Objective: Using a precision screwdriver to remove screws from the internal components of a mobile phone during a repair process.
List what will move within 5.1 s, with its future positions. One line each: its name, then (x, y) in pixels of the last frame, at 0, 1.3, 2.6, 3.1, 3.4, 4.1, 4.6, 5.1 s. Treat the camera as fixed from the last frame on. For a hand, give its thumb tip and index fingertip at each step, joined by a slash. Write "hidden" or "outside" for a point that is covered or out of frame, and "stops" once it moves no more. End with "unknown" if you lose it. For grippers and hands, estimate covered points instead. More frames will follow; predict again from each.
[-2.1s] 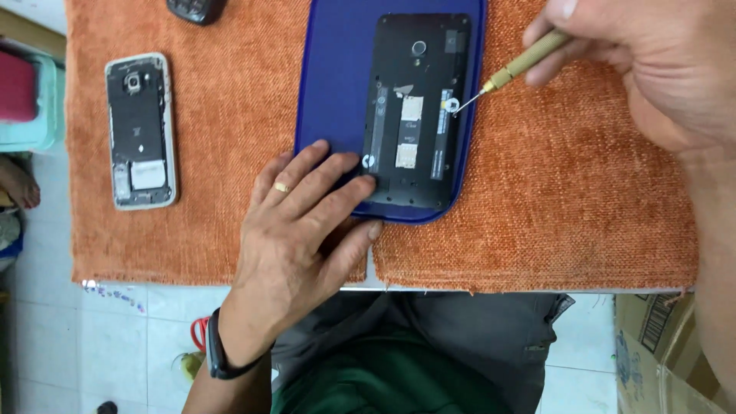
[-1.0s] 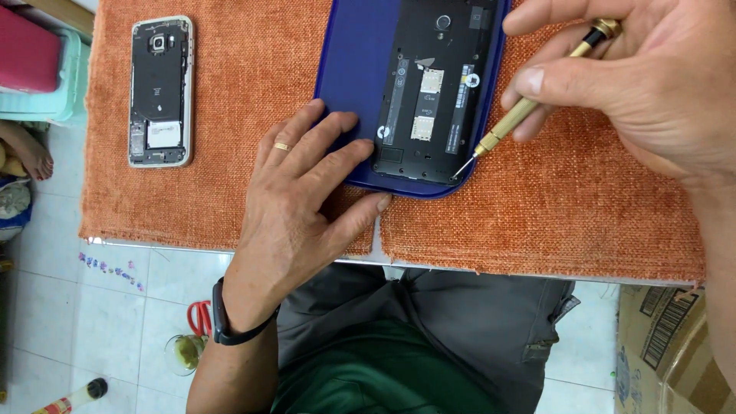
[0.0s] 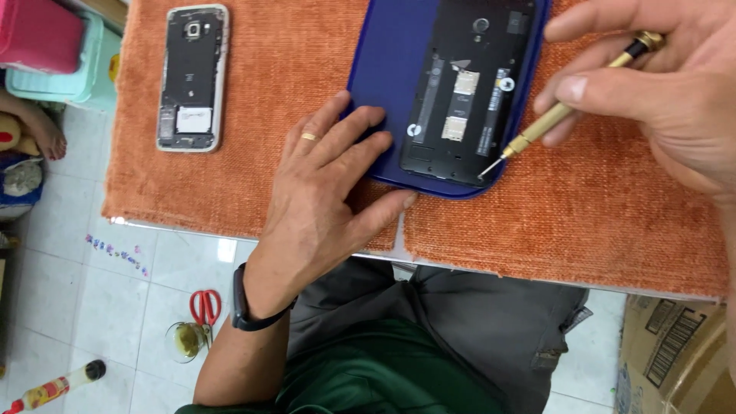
gold precision screwdriver: (563, 109) (489, 116) (496, 119) (502, 115) (510, 114) (501, 118) (496, 127) (496, 129)
right hand: (558, 82)/(547, 40) (500, 94)/(495, 45) (507, 96)/(502, 47) (511, 89)/(514, 29) (521, 80)/(530, 0) (522, 113)/(518, 14) (516, 122)/(505, 29) (513, 127)/(503, 34)

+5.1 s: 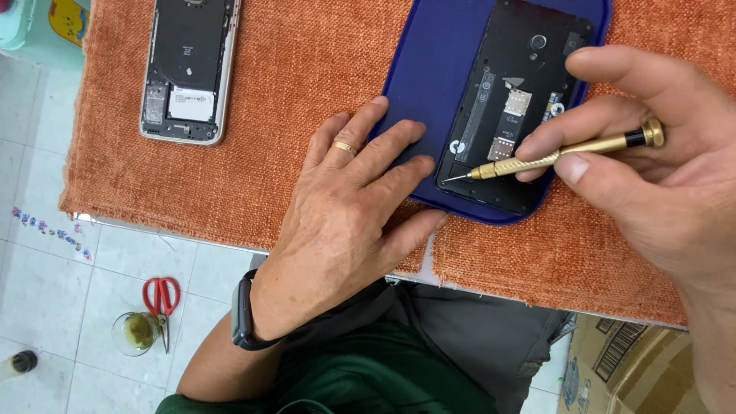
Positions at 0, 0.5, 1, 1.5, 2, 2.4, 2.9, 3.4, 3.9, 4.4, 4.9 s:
gold precision screwdriver: (547, 159) (550, 161) (548, 166) (490, 143) (495, 130) (497, 129) (488, 132) (495, 132) (488, 132) (491, 127) (497, 128)
left hand: (445, 215)/(427, 163) (444, 215)/(427, 163) (445, 215)/(430, 165) (440, 222)/(429, 166) (448, 229)/(455, 146) (449, 231)/(456, 148) (453, 238)/(460, 147) (454, 238)/(457, 151) (452, 238)/(460, 149) (454, 238)/(455, 150) (453, 239)/(461, 151)
right hand: (566, 159)/(574, 60) (569, 159)/(574, 66) (544, 159)/(528, 83) (461, 145)/(415, 105) (449, 133)/(434, 78) (459, 140)/(451, 66) (465, 115)/(436, 94) (448, 112)/(449, 104) (459, 105)/(441, 113) (478, 119)/(426, 74) (452, 115)/(446, 92)

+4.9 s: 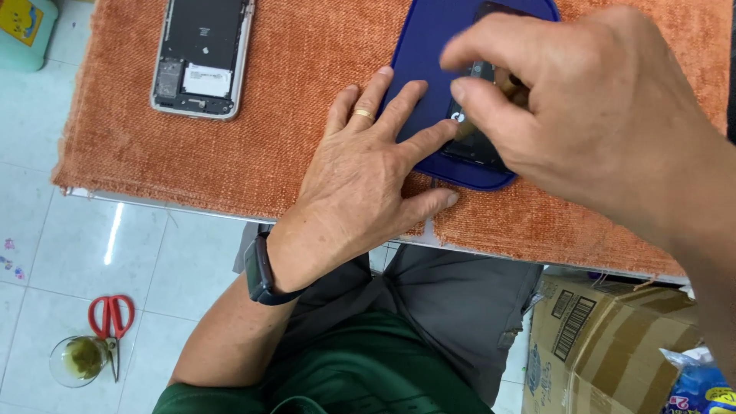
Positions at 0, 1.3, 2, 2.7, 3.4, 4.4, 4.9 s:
gold precision screwdriver: (497, 92) (503, 94) (488, 118) (499, 110) (497, 108) (513, 106) (512, 106)
right hand: (462, 82)/(456, 64) (477, 84)/(475, 74) (486, 117)/(415, 91) (479, 114)/(439, 75) (467, 112)/(436, 84) (487, 110)/(466, 74) (489, 103)/(455, 72)

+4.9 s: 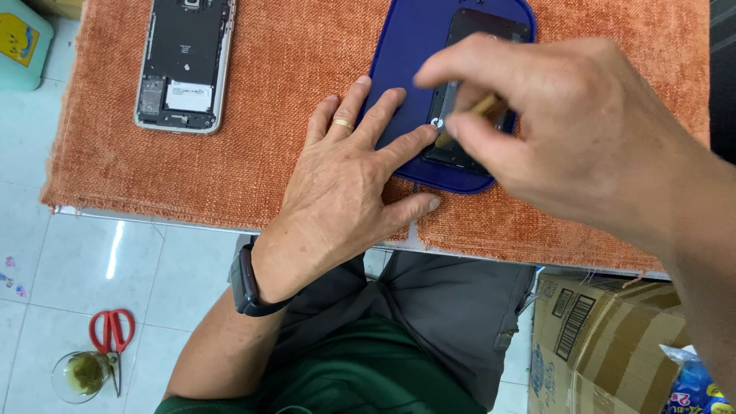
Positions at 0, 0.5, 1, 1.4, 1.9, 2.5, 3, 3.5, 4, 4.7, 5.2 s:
gold precision screwdriver: (480, 109) (473, 106) (478, 108) (470, 108) (605, 3) outside outside outside outside (577, 45) (577, 171)
left hand: (434, 203)/(431, 127) (432, 202)/(433, 129) (433, 203)/(433, 127) (434, 202)/(437, 125) (433, 196)/(433, 126) (447, 222)/(447, 168) (442, 223)/(446, 168) (443, 225)/(446, 171) (443, 224)/(446, 170) (436, 216)/(445, 162) (447, 214)/(444, 151)
right hand: (457, 108)/(422, 79) (446, 102)/(417, 63) (433, 107)/(429, 72) (450, 109)/(409, 62) outside/(628, 5) outside outside outside outside (601, 31)/outside (590, 172)/(616, 125)

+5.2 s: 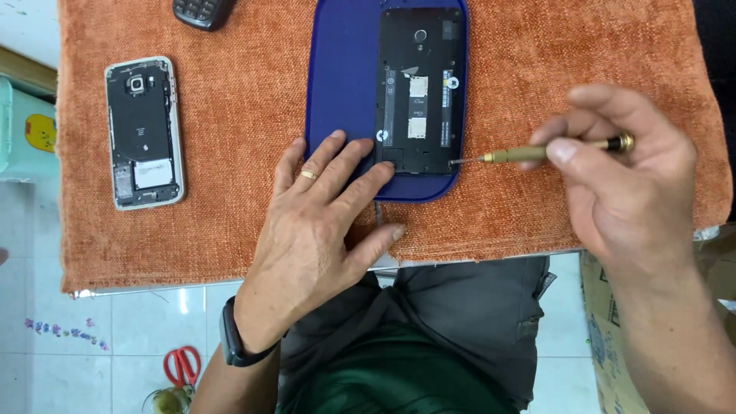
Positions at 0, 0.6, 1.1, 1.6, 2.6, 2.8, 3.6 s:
left hand: (404, 229)/(387, 167) (405, 225)/(391, 164) (405, 228)/(389, 164) (405, 228)/(389, 167) (440, 234)/(429, 165) stops
right hand: (553, 149)/(565, 95) (543, 158)/(560, 112) (540, 162)/(560, 118) (545, 149)/(554, 98) (454, 129)/(403, 121) (419, 123)/(431, 117) (414, 122)/(426, 101)

